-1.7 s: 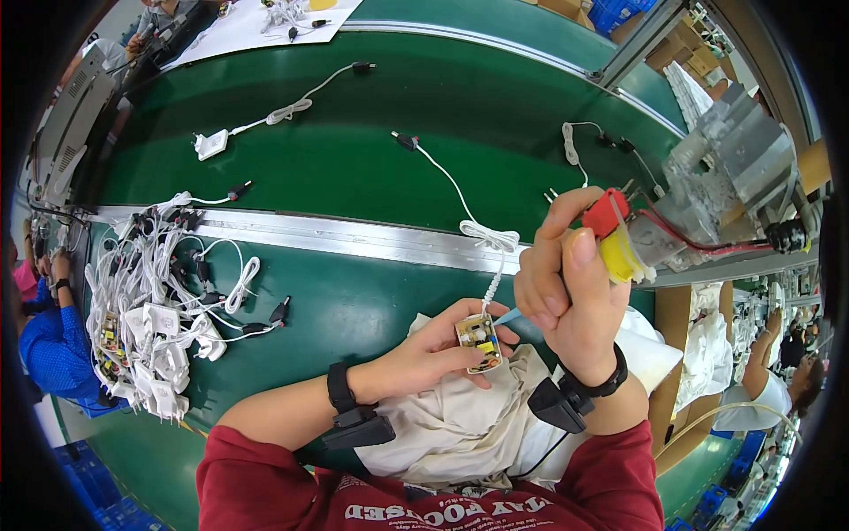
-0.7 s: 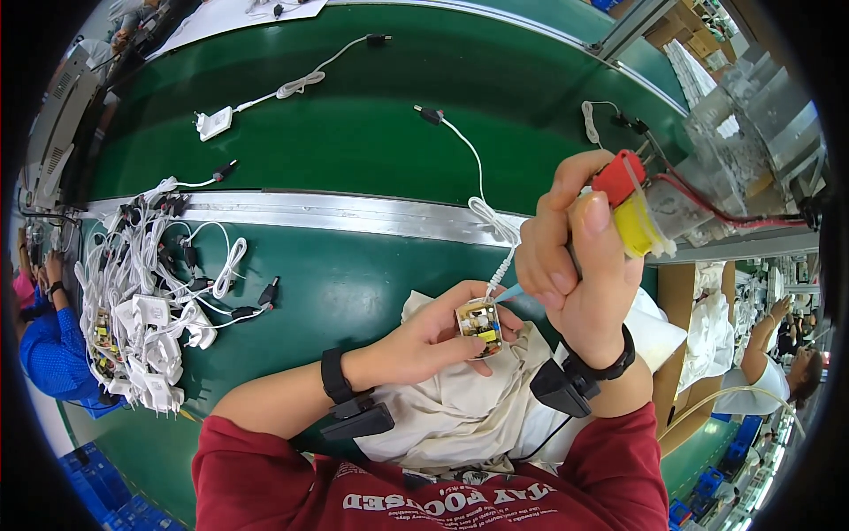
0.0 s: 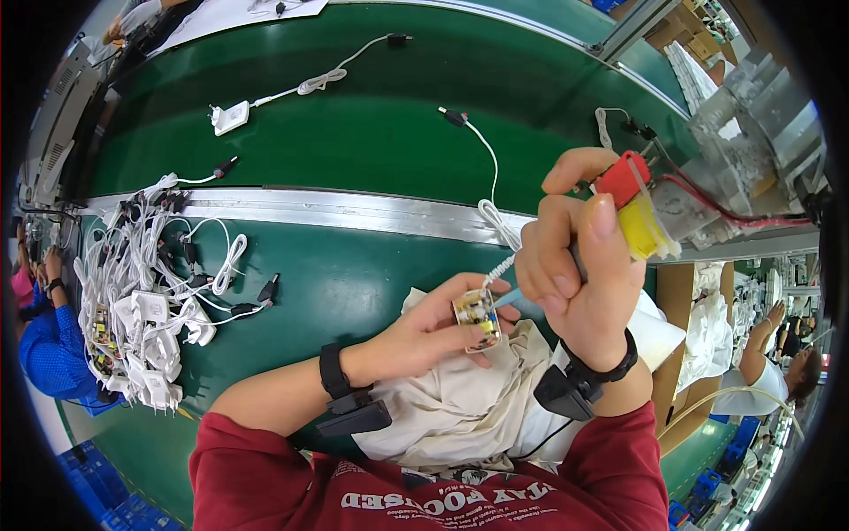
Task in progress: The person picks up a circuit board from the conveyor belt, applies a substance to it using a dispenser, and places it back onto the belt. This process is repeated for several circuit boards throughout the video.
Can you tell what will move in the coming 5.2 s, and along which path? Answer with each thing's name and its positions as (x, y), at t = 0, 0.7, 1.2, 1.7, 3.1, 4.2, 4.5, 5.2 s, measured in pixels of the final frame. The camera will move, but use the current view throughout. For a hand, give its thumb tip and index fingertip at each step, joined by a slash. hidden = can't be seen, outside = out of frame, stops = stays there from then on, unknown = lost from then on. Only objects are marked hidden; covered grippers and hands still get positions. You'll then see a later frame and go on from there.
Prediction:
glue dispenser with red switch and blue nozzle: (650, 223) (645, 240) (630, 259) (627, 259) (637, 243) (633, 230) (650, 203) (643, 218)
white adapter with circuit board and cable: (478, 319) (463, 299) (470, 299) (476, 300) (523, 179) (556, 158) stops
white adapter with circuit board and cable: (229, 118) (229, 118) (229, 118) (229, 118) (229, 118) (398, 160) (487, 318) (478, 323)
left hand: (483, 331)/(505, 288) (465, 296)/(486, 262) (467, 286)/(491, 259) (461, 280)/(493, 262) (527, 180)/(538, 148) (383, 132)/(400, 140) (481, 318)/(492, 281) (482, 335)/(499, 289)
right hand: (609, 187)/(568, 195) (607, 210)/(564, 215) (596, 233)/(550, 213) (575, 251)/(548, 236) (593, 228)/(550, 216) (584, 204)/(554, 207) (605, 167)/(570, 173) (598, 186)/(567, 195)

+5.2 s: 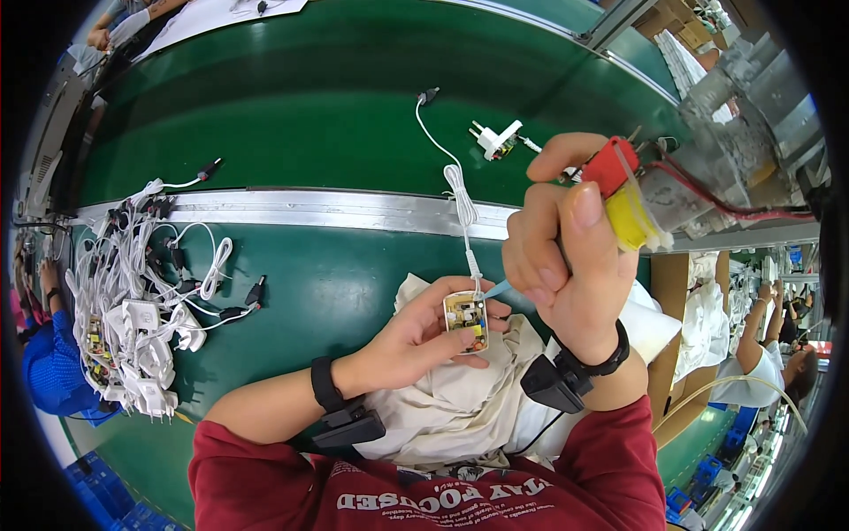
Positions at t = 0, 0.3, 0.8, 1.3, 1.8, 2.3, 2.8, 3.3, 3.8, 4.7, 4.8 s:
glue dispenser with red switch and blue nozzle: (637, 214) (632, 244) (632, 245) (617, 260) (629, 252) (624, 221) (625, 231) (622, 226) (604, 228) (623, 216) (623, 218)
white adapter with circuit board and cable: (466, 323) (446, 300) (448, 299) (466, 261) (485, 222) (370, 178) stops
left hand: (473, 332)/(489, 284) (452, 301)/(470, 262) (450, 291)/(475, 259) unknown
right hand: (589, 181)/(556, 189) (581, 208)/(542, 216) (588, 212)/(541, 213) (542, 253)/(513, 239) (587, 241)/(531, 204) (584, 187)/(533, 186) (579, 193)/(534, 199) (571, 193)/(537, 195) (555, 201)/(520, 204) (558, 185)/(538, 189) (564, 187)/(538, 190)

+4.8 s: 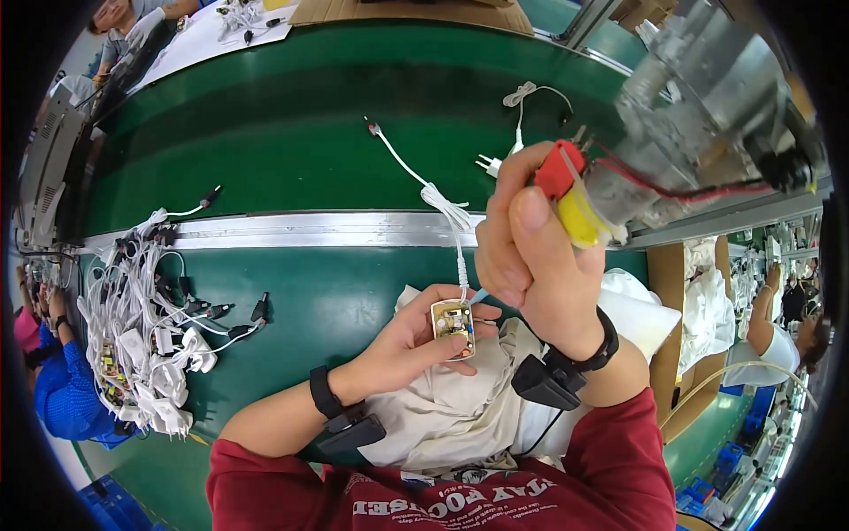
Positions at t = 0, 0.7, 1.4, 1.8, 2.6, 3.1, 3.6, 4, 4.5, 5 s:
glue dispenser with red switch and blue nozzle: (590, 211) (593, 227) (581, 257) (561, 272) (582, 237) (578, 222) (586, 222) (586, 224) (587, 221) (591, 227)
white adapter with circuit board and cable: (452, 329) (435, 315) (436, 314) (435, 317) (446, 126) (326, 219) stops
white adapter with circuit board and cable: hidden hidden hidden hidden hidden hidden (112, 402) (108, 401) (78, 404) (124, 202)
left hand: (463, 338)/(474, 294) (448, 322)/(462, 283) (437, 310)/(461, 271) (435, 311)/(464, 273) (474, 156)/(468, 114) (238, 234)/(220, 197) (115, 410)/(102, 403) (116, 407)/(109, 399) (46, 378)/(48, 365) (104, 152)/(130, 77)
right hand: (524, 188)/(506, 194) (529, 202)/(509, 209) (513, 263)/(497, 241) (501, 278)/(487, 247) (538, 218)/(486, 206) (540, 195)/(493, 199) (538, 193)/(498, 200) (538, 196)/(498, 207) (533, 194)/(504, 202) (538, 201)/(503, 208)

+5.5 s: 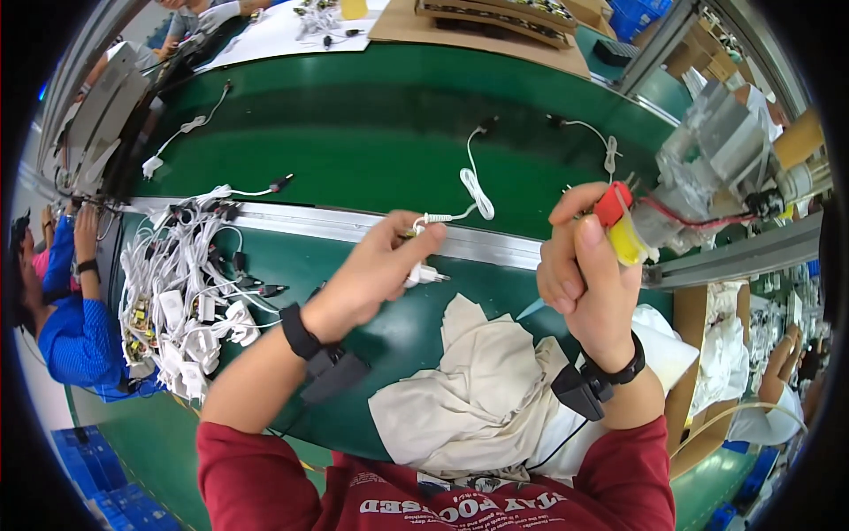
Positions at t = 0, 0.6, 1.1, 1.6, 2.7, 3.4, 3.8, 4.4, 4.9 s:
glue dispenser with red switch and blue nozzle: (633, 238) (638, 232) (615, 237) (620, 238) (602, 260) (619, 259) (616, 242) stops
white adapter with circuit board and cable: (418, 259) (489, 317) (496, 332) (490, 319) (491, 309) (546, 176) (410, 205) stops
white adapter with circuit board and cable: hidden hidden hidden hidden hidden hidden hidden (131, 350) (78, 323)
left hand: (435, 232)/(434, 235) (495, 303)/(505, 295) (511, 342)/(520, 319) (499, 328)/(514, 304) (488, 302)/(515, 292) (549, 205)/(556, 164) (397, 217)/(389, 168) (139, 361)/(124, 346) (66, 329)/(74, 298)
right hand: (591, 212)/(562, 214) (606, 203)/(567, 202) (579, 217)/(555, 224) (587, 218)/(559, 223) (564, 253)/(547, 254) (582, 242)/(541, 230) (585, 218)/(550, 216) stops

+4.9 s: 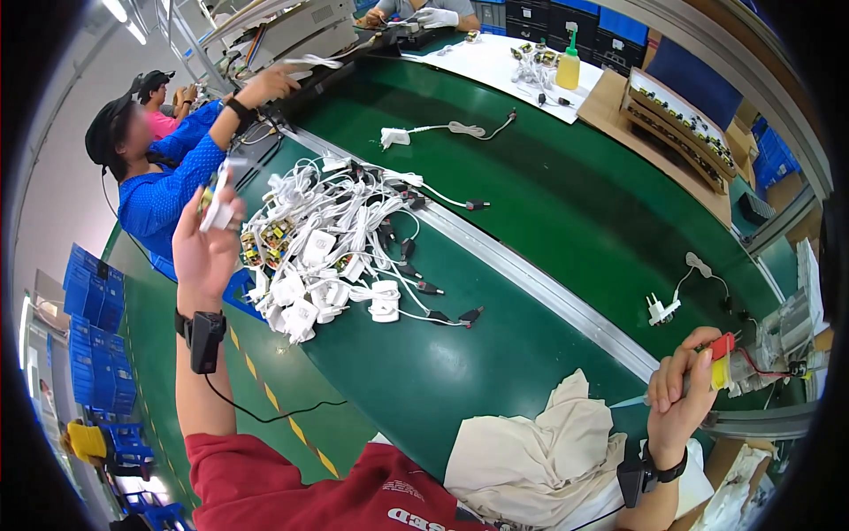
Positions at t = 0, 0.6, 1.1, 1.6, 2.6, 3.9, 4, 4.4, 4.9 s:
glue dispenser with red switch and blue nozzle: (724, 372) (722, 376) (725, 367) (721, 364) (722, 366) (713, 371) (716, 373) (707, 368) (721, 363)
white adapter with circuit board and cable: (216, 199) (668, 164) (615, 409) (614, 400) (614, 382) (647, 289) (655, 299) stops
white adapter with circuit board and cable: (394, 137) (394, 137) (394, 137) (394, 137) (394, 137) (394, 137) (394, 137) (460, 168) (598, 350)
left hand: (198, 195)/(227, 176) (657, 125)/(665, 111) (603, 417)/(621, 398) unknown
right hand: (714, 346)/(692, 345) (710, 351)/(690, 351) (715, 339)/(697, 337) (711, 337)/(691, 343) (712, 339)/(691, 344) (706, 352)/(680, 335) (708, 351)/(683, 337) (694, 345)/(673, 333) (710, 336)/(689, 329)

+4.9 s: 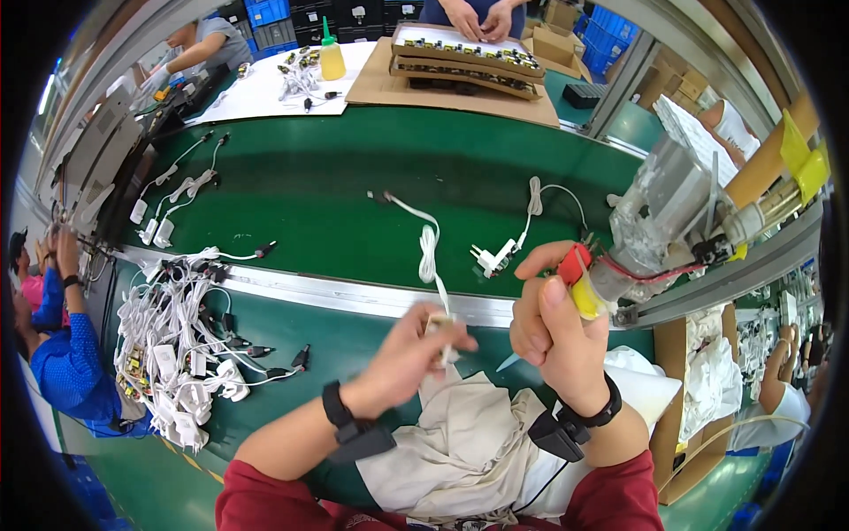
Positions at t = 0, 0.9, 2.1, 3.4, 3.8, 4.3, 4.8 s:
glue dispenser with red switch and blue nozzle: (592, 293) (581, 292) (580, 293) (563, 292) (584, 286) (540, 256) (481, 295)
white adapter with circuit board and cable: (442, 337) (483, 385) (473, 360) (490, 242) (607, 306) stops
left hand: (450, 318)/(456, 315) (486, 401)/(504, 358) (472, 368)/(489, 335) (494, 257)/(501, 220) (439, 356)/(452, 347) (540, 503)/(571, 486) (554, 494)/(585, 475)
right hand: (554, 274)/(529, 273) (545, 277)/(529, 283) (545, 287)/(526, 287) (541, 282)/(506, 278) (552, 266)/(527, 267) (501, 244)/(470, 254) (418, 286)/(413, 297)

